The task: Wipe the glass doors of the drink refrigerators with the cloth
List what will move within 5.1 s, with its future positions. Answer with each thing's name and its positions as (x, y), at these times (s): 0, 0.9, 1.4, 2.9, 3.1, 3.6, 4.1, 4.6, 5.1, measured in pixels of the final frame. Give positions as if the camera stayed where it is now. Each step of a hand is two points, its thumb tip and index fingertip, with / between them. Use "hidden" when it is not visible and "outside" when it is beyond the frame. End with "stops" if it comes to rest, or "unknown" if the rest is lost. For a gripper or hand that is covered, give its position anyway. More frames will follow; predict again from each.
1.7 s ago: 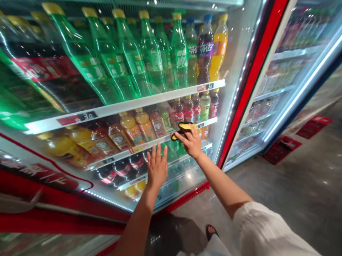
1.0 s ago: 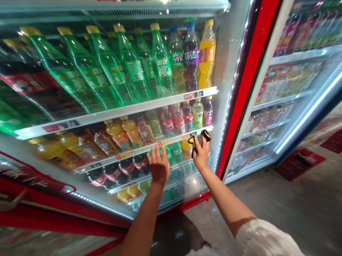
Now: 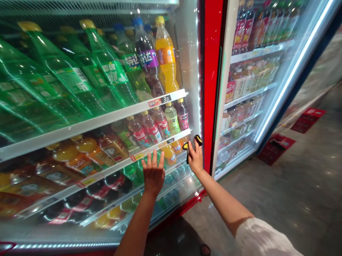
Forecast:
black and yellow cloth: (193, 145) (203, 137) (206, 137) (197, 124) (185, 125) (175, 130) (166, 132) (167, 132) (160, 130)
left hand: (162, 167)/(163, 154) (171, 159)/(174, 145) (171, 159)/(173, 146) (163, 161)/(161, 147) (163, 160)/(161, 147) (161, 161)/(157, 147) (157, 163)/(149, 149) (148, 168)/(139, 153) (142, 168)/(131, 153)
right hand: (192, 151)/(189, 139) (202, 142)/(200, 129) (204, 141)/(209, 129) (195, 134)/(194, 120) (184, 135)/(181, 121) (178, 141)/(170, 129) (170, 145)/(159, 133) (169, 144)/(160, 130) (162, 145)/(153, 129)

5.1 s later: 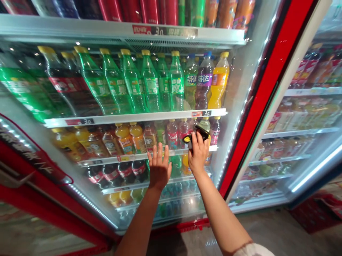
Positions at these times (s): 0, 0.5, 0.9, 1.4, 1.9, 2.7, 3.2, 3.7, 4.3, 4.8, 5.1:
black and yellow cloth: (197, 135) (196, 135) (197, 146) (183, 155) (169, 158) (163, 143) (162, 145) (145, 158) (134, 158) (118, 168) (113, 152)
left hand: (170, 162)/(167, 146) (165, 165)/(164, 148) (157, 167)/(155, 150) (152, 167)/(151, 151) (142, 170)/(143, 154) (132, 169)/(127, 151) (118, 171)/(107, 152) (117, 171)/(106, 153) (105, 176)/(94, 158) (100, 177)/(90, 158) (89, 181)/(72, 162)
right hand: (193, 149)/(193, 132) (192, 148)/(194, 131) (196, 158)/(195, 141) (184, 163)/(175, 150) (173, 167)/(161, 155) (161, 156)/(159, 138) (161, 158)/(158, 140) (148, 168)/(135, 156) (136, 169)/(125, 155) (121, 177)/(108, 166) (113, 164)/(104, 147)

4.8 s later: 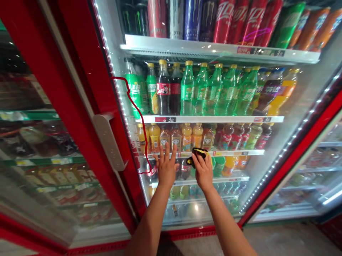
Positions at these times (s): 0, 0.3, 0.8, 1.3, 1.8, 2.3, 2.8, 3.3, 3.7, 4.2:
black and yellow cloth: (198, 156) (202, 141) (193, 140) (190, 142) (177, 144) (163, 147) (143, 148) (137, 150) (132, 142) (134, 131)
left hand: (176, 163)/(175, 145) (172, 165)/(169, 146) (164, 164)/(161, 147) (164, 165)/(161, 148) (147, 166)/(146, 150) (136, 169)/(135, 154) (128, 172)/(124, 159) (124, 172)/(115, 159) (123, 170)/(115, 158) (126, 160)/(116, 147)
right hand: (198, 164)/(191, 153) (197, 151)/(199, 136) (190, 151)/(191, 137) (187, 153)/(186, 139) (176, 157)/(172, 142) (162, 158)/(156, 145) (142, 158)/(133, 149) (132, 159)/(124, 152) (132, 151)/(121, 142) (136, 142)/(127, 130)

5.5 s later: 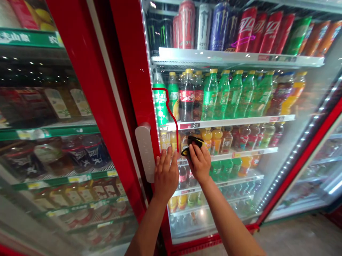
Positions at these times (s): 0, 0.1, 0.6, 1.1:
black and yellow cloth: (193, 144) (192, 141) (210, 138) (220, 139)
left hand: (175, 165)/(177, 150) (178, 164)/(181, 149) (196, 158)/(200, 142) (204, 158)/(204, 140)
right hand: (188, 154)/(189, 144) (189, 150)/(184, 142) (208, 149)/(202, 142) (218, 149)/(215, 138)

